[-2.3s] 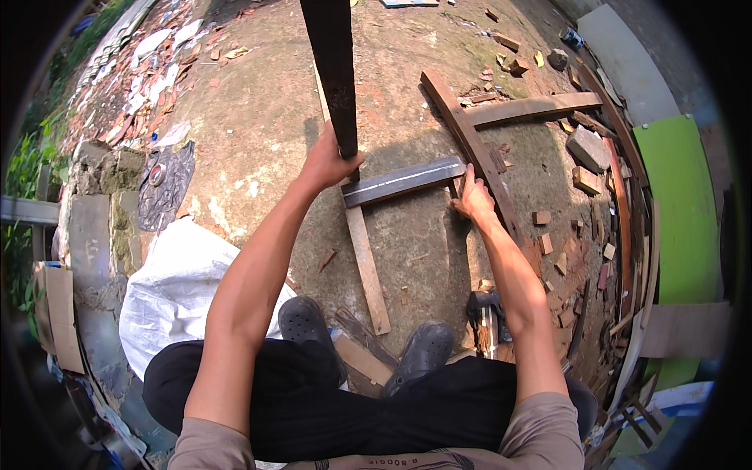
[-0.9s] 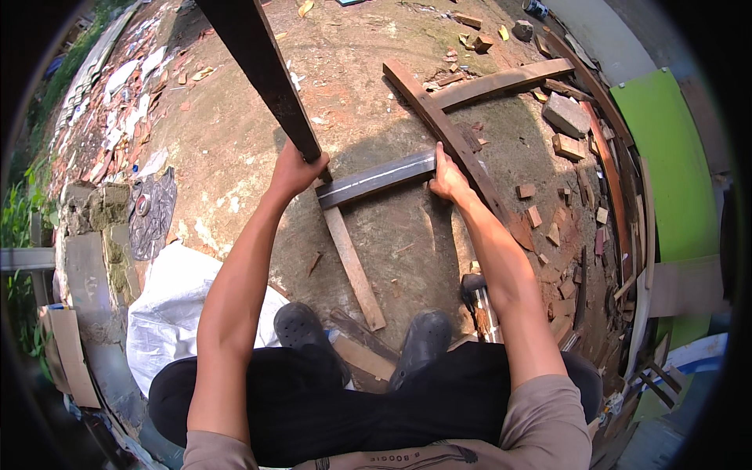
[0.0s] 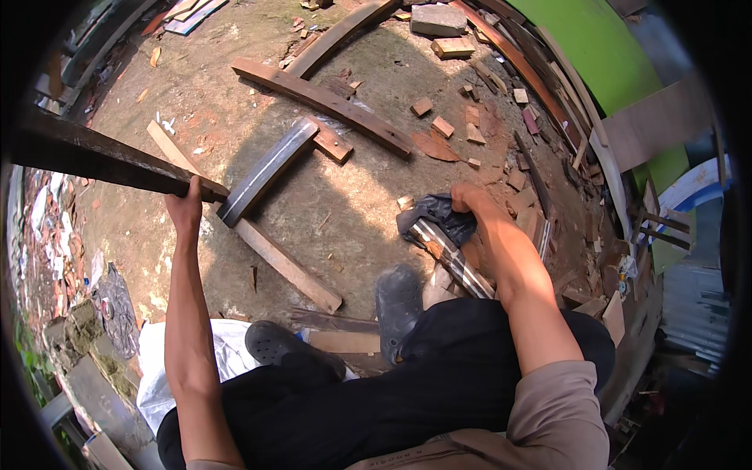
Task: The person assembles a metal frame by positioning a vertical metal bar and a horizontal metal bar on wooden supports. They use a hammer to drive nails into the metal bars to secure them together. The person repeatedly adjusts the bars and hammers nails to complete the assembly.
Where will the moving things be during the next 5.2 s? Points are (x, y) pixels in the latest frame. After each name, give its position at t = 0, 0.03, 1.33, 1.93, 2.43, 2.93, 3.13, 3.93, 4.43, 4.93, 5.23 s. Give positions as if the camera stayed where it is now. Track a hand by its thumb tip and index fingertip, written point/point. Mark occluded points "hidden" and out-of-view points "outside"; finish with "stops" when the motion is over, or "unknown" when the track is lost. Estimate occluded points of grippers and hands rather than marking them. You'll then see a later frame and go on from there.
long dark post: (123, 162) (118, 163) (121, 153) (118, 166) (113, 147) (138, 149) (133, 144) (140, 83) (161, 56) (125, 87) (107, 85)
black plastic bag of nails: (436, 219) (434, 216) (347, 179) (356, 182) stops
left hand: (195, 175)/(187, 176) (192, 176)/(184, 176) (192, 172)/(181, 173) (192, 173)/(185, 175) (164, 147)/(156, 141) (160, 134)/(145, 129) (160, 136)/(147, 130) (174, 97)/(158, 100) (193, 80)/(176, 83) (160, 99)/(151, 96) (160, 110)/(150, 108)
right hand: (455, 213)/(458, 204) (452, 205)/(454, 199) (358, 214)/(364, 207) (393, 155)/(397, 153) (359, 108)/(366, 102) (435, 132)/(444, 123) (440, 140)/(445, 128) (427, 165)/(425, 146) (498, 180)/(498, 170) (549, 181)/(562, 170) (557, 171)/(569, 158)

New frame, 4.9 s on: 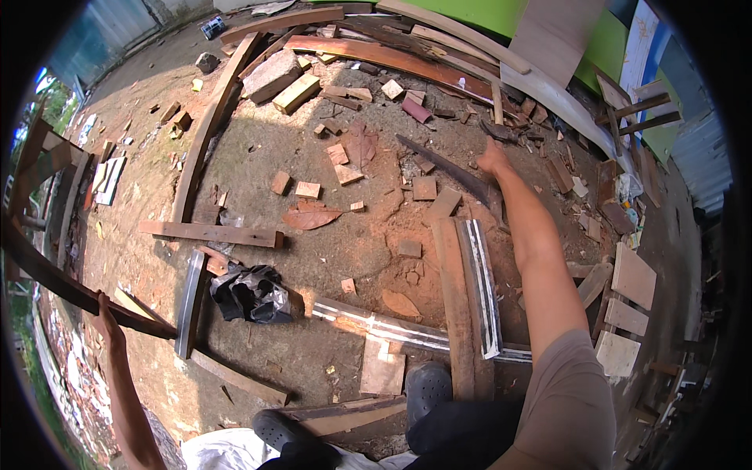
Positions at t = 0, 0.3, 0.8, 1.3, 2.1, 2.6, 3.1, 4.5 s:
long dark post: (76, 294) (65, 300) (67, 294) (72, 263) (90, 244) (92, 275) (85, 308) (89, 334)
claw hammer with wooden handle: (498, 114) (498, 114) (478, 123) (289, 185) (142, 317) (210, 360) (256, 372) (256, 372)
left hand: (100, 293)/(97, 289) (104, 302)/(99, 300) (107, 300)/(100, 302) (112, 288)/(99, 290) (119, 274)/(105, 281) (115, 289)/(104, 296) (110, 311)/(101, 316) (107, 329)/(99, 331)
right hand: (479, 158)/(490, 134) (489, 138)/(496, 114) (481, 139)/(483, 129) (313, 189)/(325, 186) (165, 293)/(182, 285) (206, 326)/(223, 327) (248, 325)/(266, 330) (224, 263)/(228, 248)

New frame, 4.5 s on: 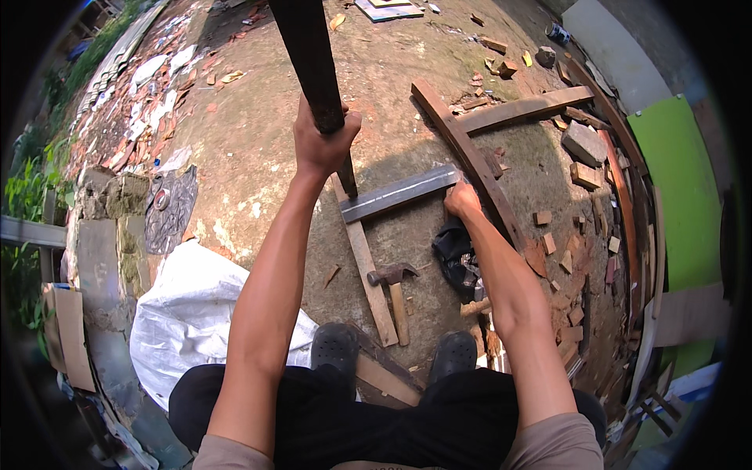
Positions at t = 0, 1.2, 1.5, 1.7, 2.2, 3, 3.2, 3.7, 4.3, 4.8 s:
long dark post: (320, 85) (328, 101) (328, 105) (326, 101) (333, 101) (335, 99) (336, 102) (340, 107) (319, 105) (297, 111)
small metal nail: hidden hidden hidden hidden hidden (374, 158) (366, 168) (358, 173) hidden hidden
left hand: (356, 115)/(337, 100) (368, 112)/(342, 106) (366, 110)/(340, 106) (365, 110)/(340, 106) (369, 112)/(342, 107) (364, 138)/(330, 111) (364, 151)/(330, 125) (355, 176)/(323, 151) (350, 138)/(321, 108) (341, 145)/(326, 142)
right hand: (447, 196)/(456, 190) (470, 250)/(468, 249) (459, 255)/(453, 253) (457, 258)/(454, 255) (449, 248)/(449, 244) (375, 160)/(372, 150) (351, 167)/(351, 142) (350, 177)/(353, 160) (326, 176)/(332, 154) (322, 176)/(329, 149)

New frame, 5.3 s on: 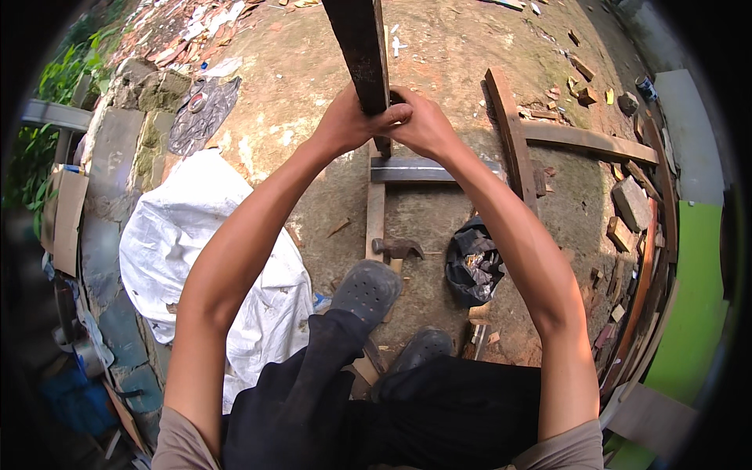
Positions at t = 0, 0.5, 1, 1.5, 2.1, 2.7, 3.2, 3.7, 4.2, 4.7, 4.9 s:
long dark post: (365, 65) (377, 66) (370, 68) (370, 80) stops
small metal nail: hidden hidden hidden (406, 156) (404, 161) (424, 161) hidden hidden hidden hidden hidden
left hand: (411, 109)/(392, 103) (418, 110)/(385, 74) (411, 127)/(381, 89) (373, 167)/(369, 155) (375, 164)/(369, 156) (377, 178)/(374, 149) (375, 181)/(374, 152) stops
right hand: (373, 130)/(386, 96) (427, 181)/(432, 156) (424, 183)/(428, 157) (406, 152)/(404, 150) (404, 155)/(403, 157) (428, 156)/(433, 156) (504, 177)/(508, 183) (472, 208)/(495, 207) (491, 201)/(495, 209) (496, 193)/(499, 201) (484, 199)/(500, 198)

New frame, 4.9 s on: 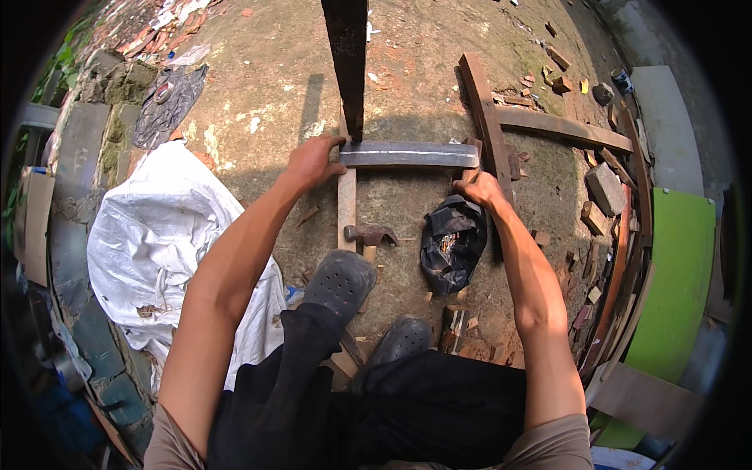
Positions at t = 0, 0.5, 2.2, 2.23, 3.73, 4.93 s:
left hand: (342, 170)/(342, 141) (344, 171)/(342, 141) (355, 172)/(347, 144) (354, 173)/(347, 144) (340, 151)/(337, 146) (353, 146)/(350, 140)
right hand: (457, 185)/(473, 184) (456, 188)/(471, 177) (475, 189)/(477, 180) (476, 188)/(478, 180) (362, 145)/(364, 142) (379, 254)/(416, 257)

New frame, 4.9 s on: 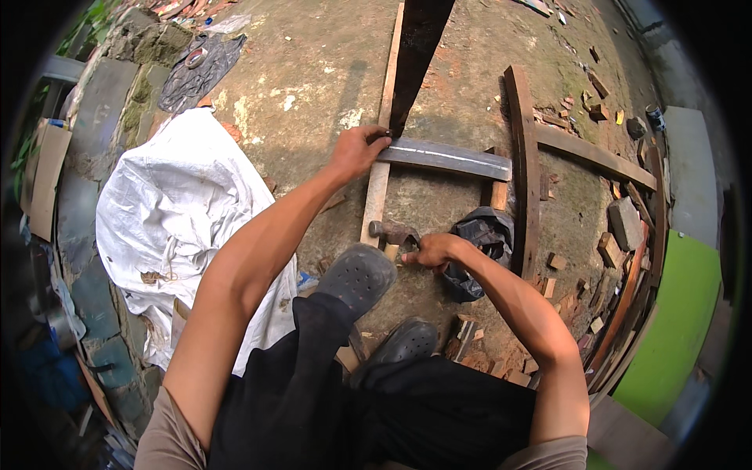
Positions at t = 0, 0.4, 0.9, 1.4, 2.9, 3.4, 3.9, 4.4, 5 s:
claw hammer with wooden handle: (391, 248) (390, 251) (404, 251) (413, 230) (421, 254) (421, 254) (421, 254) (423, 253) (431, 245)
right hand: (398, 253)/(433, 261) (377, 264)/(393, 262) (388, 249)/(394, 241) (401, 228)/(411, 225) (471, 183)/(489, 155) (471, 183)/(491, 155) (460, 182)/(477, 162) (411, 257)/(425, 253) (418, 243)/(427, 232)

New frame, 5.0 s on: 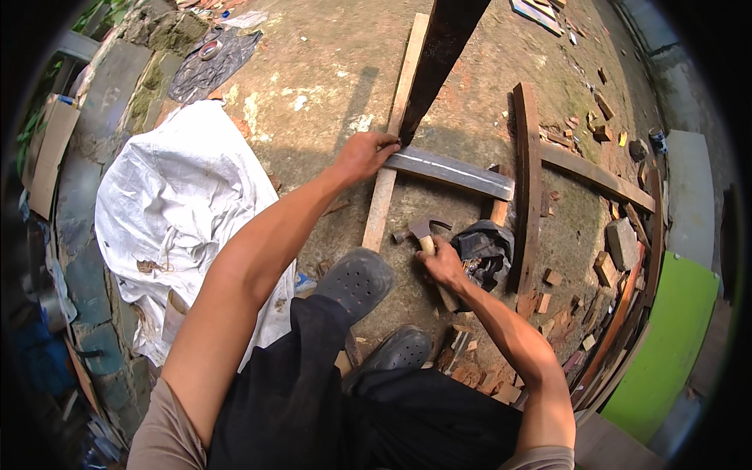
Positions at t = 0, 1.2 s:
claw hammer with wooden handle: (431, 255) (445, 170)
right hand: (419, 252)/(428, 242) (427, 171)/(437, 152)

